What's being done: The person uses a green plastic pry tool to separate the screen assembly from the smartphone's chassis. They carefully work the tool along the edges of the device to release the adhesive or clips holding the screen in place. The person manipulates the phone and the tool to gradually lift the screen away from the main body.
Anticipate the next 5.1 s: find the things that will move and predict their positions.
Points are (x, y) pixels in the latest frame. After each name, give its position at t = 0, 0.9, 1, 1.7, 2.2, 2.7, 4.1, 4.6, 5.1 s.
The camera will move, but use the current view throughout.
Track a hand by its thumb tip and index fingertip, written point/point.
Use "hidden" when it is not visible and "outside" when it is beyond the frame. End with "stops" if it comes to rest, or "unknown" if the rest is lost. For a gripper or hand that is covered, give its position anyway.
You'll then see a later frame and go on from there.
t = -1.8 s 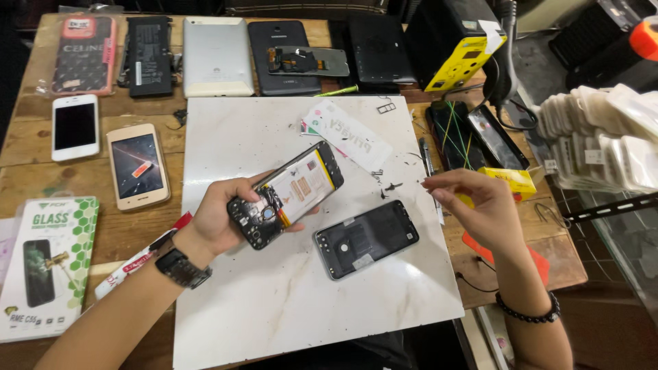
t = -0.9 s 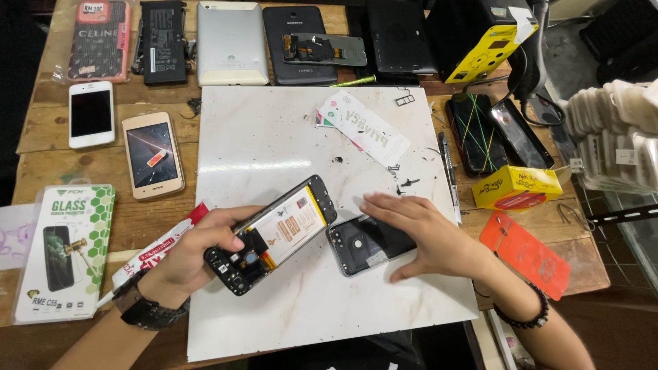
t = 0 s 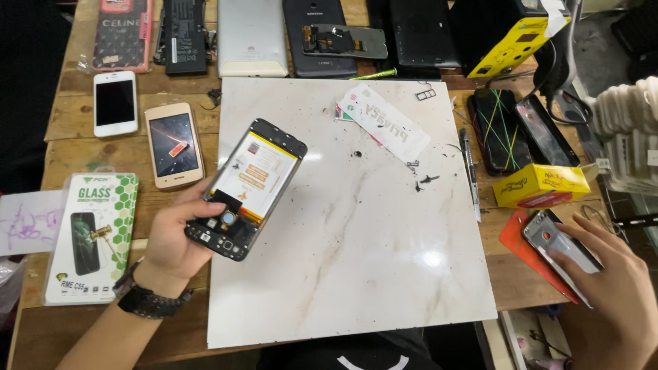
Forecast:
opened smartphone with exposed battery: (247, 189) (272, 218) (280, 220) (364, 218) (364, 222) (357, 217) stops
green screwdriver-like pry tool: (374, 75) (374, 75) (374, 75) (374, 75) (374, 75) (374, 75) (377, 81) (396, 75) (431, 160)
left hand: (217, 205)/(242, 172) (244, 236)/(273, 198) (249, 238)/(280, 198) (338, 202)/(356, 189) (339, 187)/(346, 163) (366, 210)/(378, 162) (307, 254)/(302, 196) (302, 249)/(303, 197) (317, 244)/(323, 208)
right hand: (553, 250)/(562, 222) (379, 197)/(368, 169) (405, 156)/(408, 121) (402, 247)/(393, 188) (402, 259)/(390, 196) (365, 307)/(360, 326) (389, 87)/(379, 70) (398, 77)/(405, 72) (439, 149)/(448, 125)

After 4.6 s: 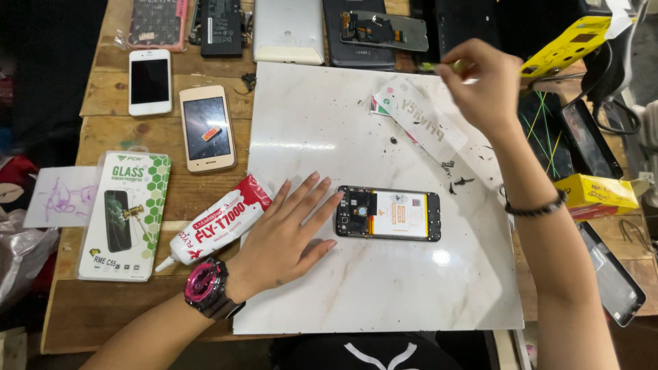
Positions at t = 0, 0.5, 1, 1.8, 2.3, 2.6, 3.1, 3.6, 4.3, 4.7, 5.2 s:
dark gray phone back cover: (605, 272) (605, 272) (605, 272) (605, 272) (605, 272) (605, 272) (605, 272) (614, 268) (571, 306) (482, 206) (453, 193)
green screwdriver-like pry tool: (442, 68) (479, 166) (482, 171) (475, 179) (470, 179) (470, 178) (535, 172) outside (583, 301) (493, 210) (461, 189)
left hand: (332, 244)/(337, 192) (346, 240)/(354, 204) (332, 229)/(338, 203) (334, 202)/(336, 197) (324, 196)/(323, 185) (318, 195)/(312, 192) (344, 174)/(340, 170) (353, 183)/(354, 177) (323, 163)/(324, 163) (371, 298)/(395, 270) (366, 335)/(389, 333)
right hand: (442, 69)/(451, 64) (484, 153)/(497, 128) (483, 167)/(509, 145) (475, 172)/(494, 149) (469, 171)/(485, 148) (470, 171)/(486, 147) (535, 154)/(560, 137) (604, 281)/(648, 239) (557, 324)/(562, 261) (472, 240)/(472, 174) (446, 224)/(439, 159)

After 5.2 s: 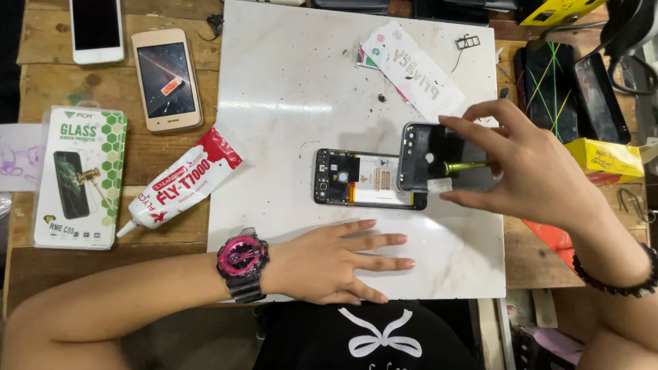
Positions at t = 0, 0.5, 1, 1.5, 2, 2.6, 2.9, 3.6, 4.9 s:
dark gray phone back cover: (456, 160) (414, 112) (384, 117) stops
green screwdriver-like pry tool: (473, 165) (427, 121) (426, 121) (602, 103) (477, 129) (456, 140) (457, 138) (448, 139) (442, 136)
left hand: (355, 307)/(378, 305) (361, 242)/(359, 240) (358, 234)/(341, 222) (324, 210)/(328, 135) (321, 201)/(321, 136) stops
right hand: (447, 196)/(446, 122) (405, 149)/(402, 79) (399, 128)/(400, 94) (625, 97)/(614, 67) (484, 123)/(492, 115) (461, 133)/(477, 113) (463, 134)/(478, 113) (435, 146)/(455, 117) (431, 148)/(444, 108)

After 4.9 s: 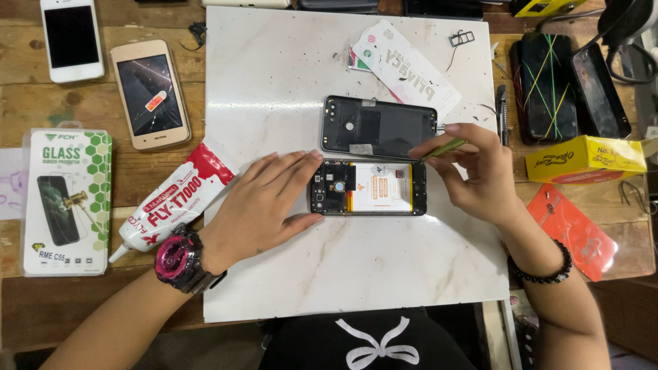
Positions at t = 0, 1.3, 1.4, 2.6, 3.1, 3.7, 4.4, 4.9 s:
green screwdriver-like pry tool: (442, 150) (445, 148) (445, 147) (441, 149) (441, 147) (442, 146) (442, 146) (452, 139)
right hand: (430, 161)/(444, 123) (424, 158)/(451, 118) (427, 157)/(451, 119) (418, 159)/(446, 116) (423, 159)/(448, 118) (431, 160)/(447, 119) (426, 158)/(448, 120) (437, 152)/(467, 107)

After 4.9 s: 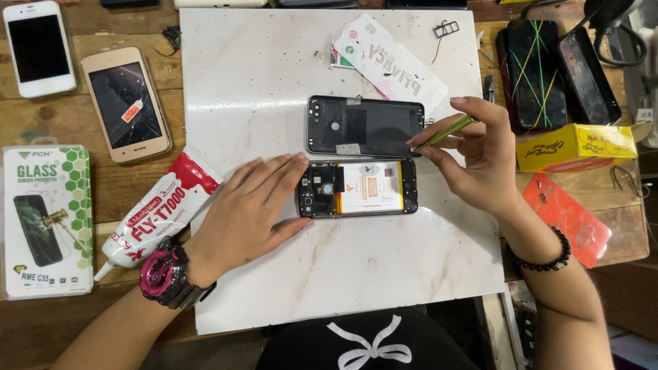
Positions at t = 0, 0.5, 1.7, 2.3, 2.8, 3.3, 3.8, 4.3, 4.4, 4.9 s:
green screwdriver-like pry tool: (441, 136) (459, 124) (453, 127) (445, 138) (436, 148) stops
right hand: (427, 148)/(455, 102) (431, 130)/(432, 130) (434, 140)/(438, 115) (423, 146)/(460, 100) (424, 153)/(445, 123) (423, 154)/(442, 117) (432, 156)/(436, 116) (426, 161)/(435, 127) (425, 159)/(442, 129) (423, 167)/(444, 129)

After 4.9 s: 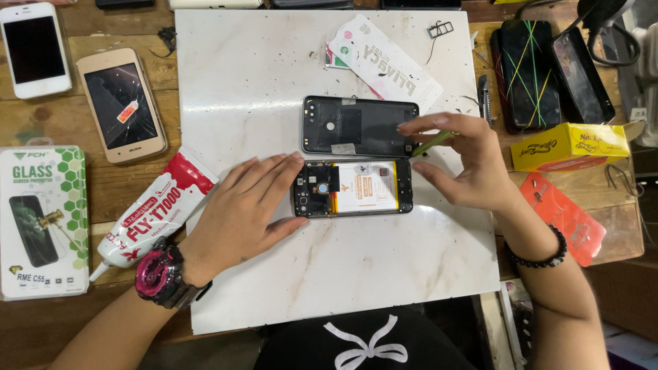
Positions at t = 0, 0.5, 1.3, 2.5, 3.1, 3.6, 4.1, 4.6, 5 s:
green screwdriver-like pry tool: (429, 144) (429, 144) (425, 148) (441, 132) (453, 117) (441, 122) (456, 121) (442, 132) (435, 149)
right hand: (420, 165)/(440, 127) (414, 163)/(436, 119) (414, 163)/(427, 123) (430, 145)/(456, 96) (434, 128)/(435, 114) (427, 133)/(427, 121) (437, 130)/(436, 122) (431, 153)/(433, 118) (425, 161)/(439, 115)

